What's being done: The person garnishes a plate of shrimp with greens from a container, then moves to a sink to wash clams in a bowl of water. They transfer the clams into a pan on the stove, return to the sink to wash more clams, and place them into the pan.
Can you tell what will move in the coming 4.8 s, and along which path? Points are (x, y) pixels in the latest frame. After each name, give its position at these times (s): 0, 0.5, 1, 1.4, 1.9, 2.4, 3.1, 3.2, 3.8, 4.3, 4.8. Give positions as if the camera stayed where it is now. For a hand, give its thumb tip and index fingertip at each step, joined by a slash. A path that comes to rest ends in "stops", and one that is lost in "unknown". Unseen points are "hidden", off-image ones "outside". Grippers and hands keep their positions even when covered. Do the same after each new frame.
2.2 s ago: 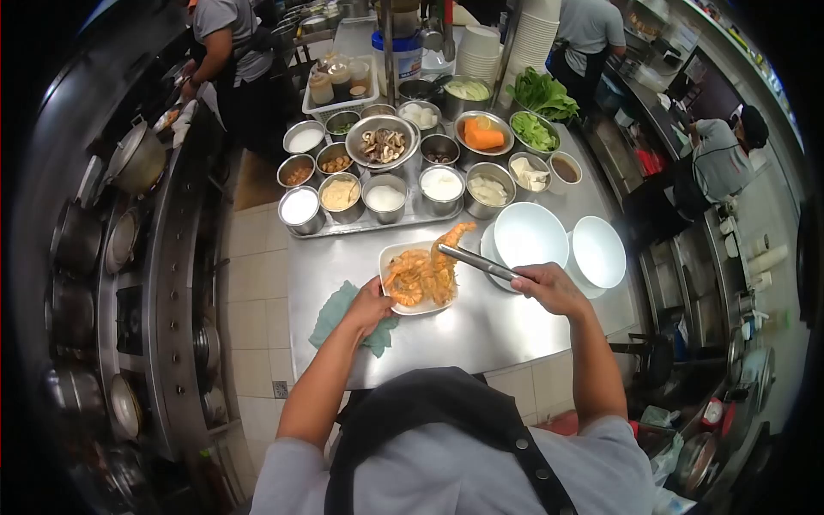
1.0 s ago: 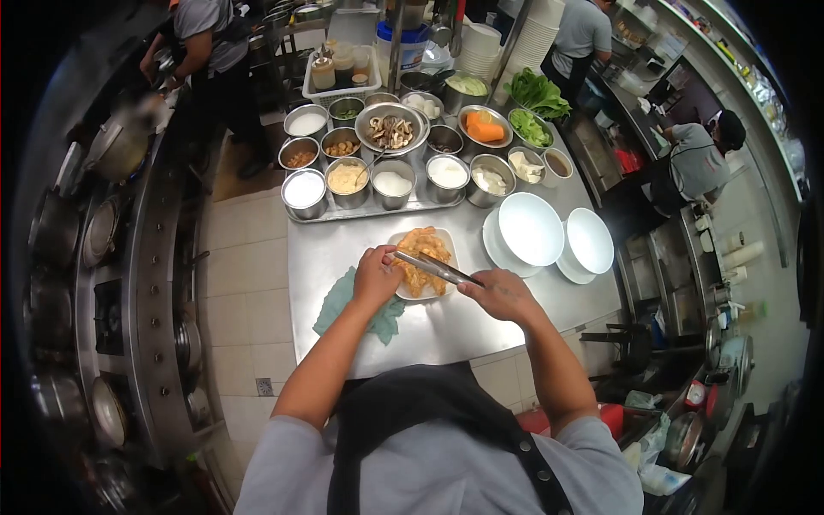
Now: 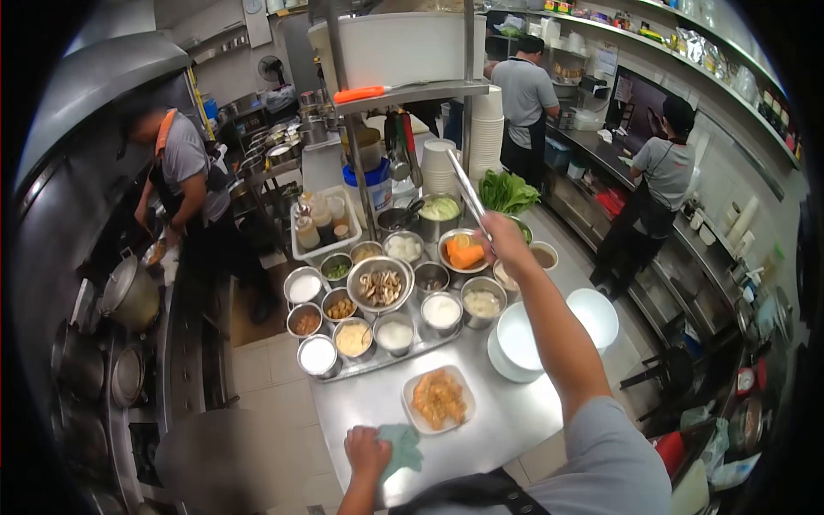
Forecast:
knife with orange-yellow handle: hidden hidden hidden hidden hidden hidden (696, 493) (692, 510) outside outside outside
right hand: (482, 214)/(476, 226) (425, 98)/(416, 106) (497, 280)/(497, 262) unknown

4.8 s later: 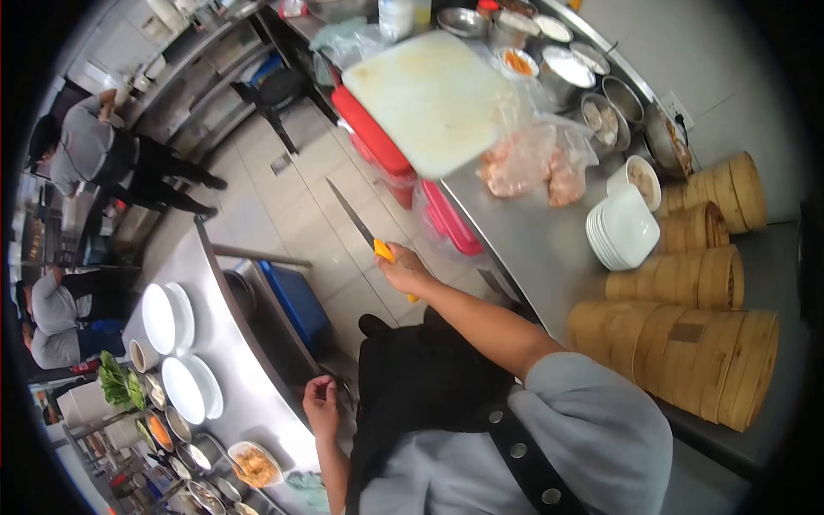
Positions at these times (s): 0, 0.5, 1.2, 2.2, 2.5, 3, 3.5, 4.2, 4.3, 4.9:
green cloth: (308, 488) (308, 488) (308, 488) outside (323, 512) (313, 499) (296, 493) (310, 498) stops
knife with orange-yellow handle: (368, 236) (473, 329) (476, 349) outside outside (305, 420) (413, 115) hidden hidden hidden
left hand: (334, 380)/(332, 377) (351, 445)/(349, 443) (356, 469)/(351, 466) outside outside (299, 508)/(297, 507) (280, 500)/(274, 507) outside outside outside
right hand: (381, 254)/(386, 255) (460, 338)/(470, 338) (459, 358)/(463, 356) outside outside (358, 401)/(359, 380) (433, 136)/(442, 119) outside outside outside

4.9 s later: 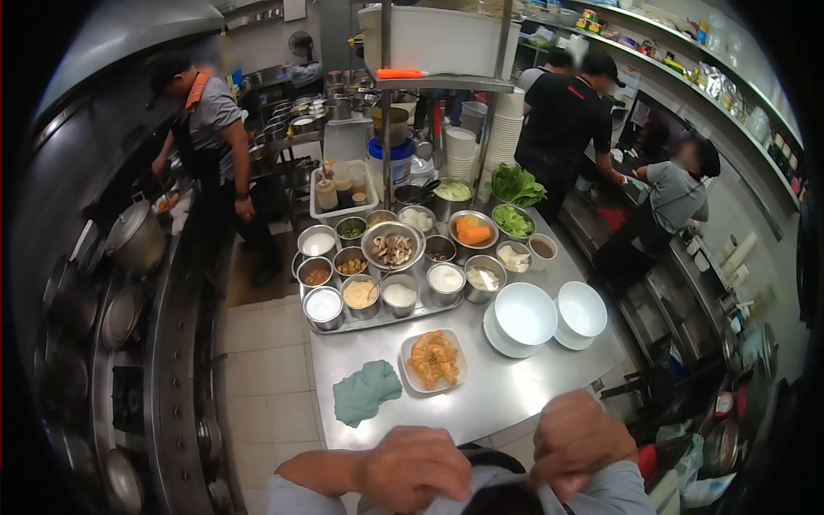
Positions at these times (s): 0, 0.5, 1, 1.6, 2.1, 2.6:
left hand: (461, 510)/(464, 509) (546, 495)/(552, 492) (567, 485)/(574, 474) (545, 506)/(569, 502) (601, 479)/(606, 473) (662, 461)/(658, 457)
right hand: (523, 492)/(517, 486) (570, 500)/(563, 502) (594, 478)/(586, 476) (578, 496)/(573, 489) (622, 469)/(619, 465) (644, 431)/(638, 431)

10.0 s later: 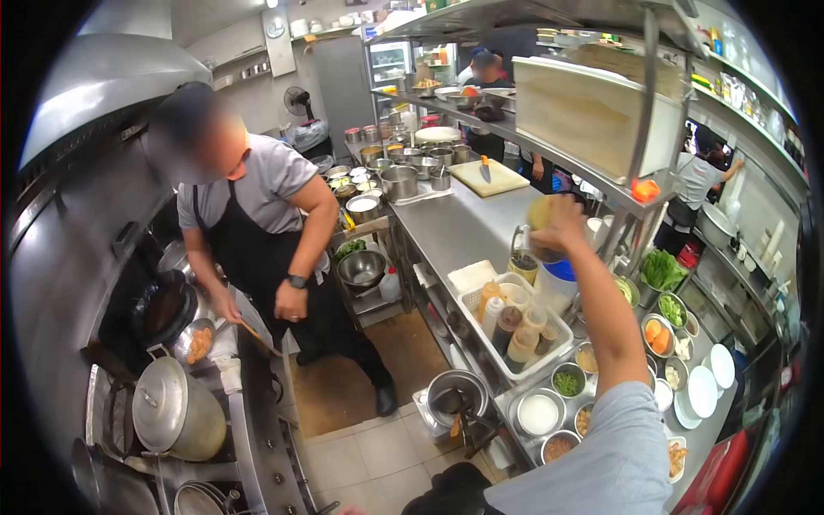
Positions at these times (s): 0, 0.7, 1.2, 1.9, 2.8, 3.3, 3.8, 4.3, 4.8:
clear plastic container of garnish: (548, 234) outside hidden outside outside outside outside (675, 510) (675, 497)
round olive-yellow lid: (547, 214) outside hidden (690, 464) (691, 455) stops
left hand: (353, 513)/(355, 509) outside outside outside outside outside/(658, 514) outside/(669, 504) outside/(676, 496) (661, 502)/(674, 484)
right hand: (539, 231)/(557, 198) outside unknown

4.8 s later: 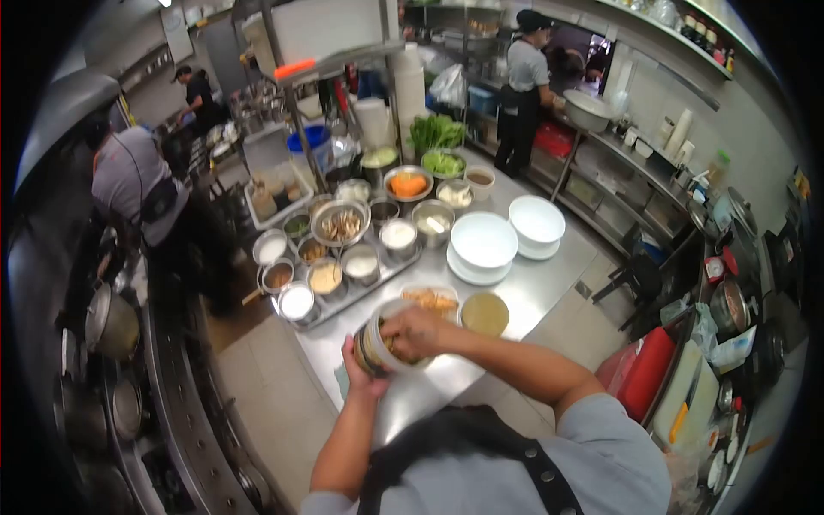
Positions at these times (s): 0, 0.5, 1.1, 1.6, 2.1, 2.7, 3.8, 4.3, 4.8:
clear plastic container of garnish: (390, 341) (369, 334) (340, 367) (345, 366) (349, 366) (377, 349) (381, 314) (356, 339) (353, 348)
left hand: (345, 332)/(379, 319) (325, 332)/(355, 317) (298, 370)/(326, 351) unknown
right hand: (396, 342)/(380, 338) (414, 289)/(409, 283) (426, 288)/(416, 286) (424, 294)/(414, 294) (426, 283)/(417, 284) (378, 347)/(376, 345) (389, 299)/(387, 291) (424, 297)/(416, 290) (429, 285)/(422, 282)

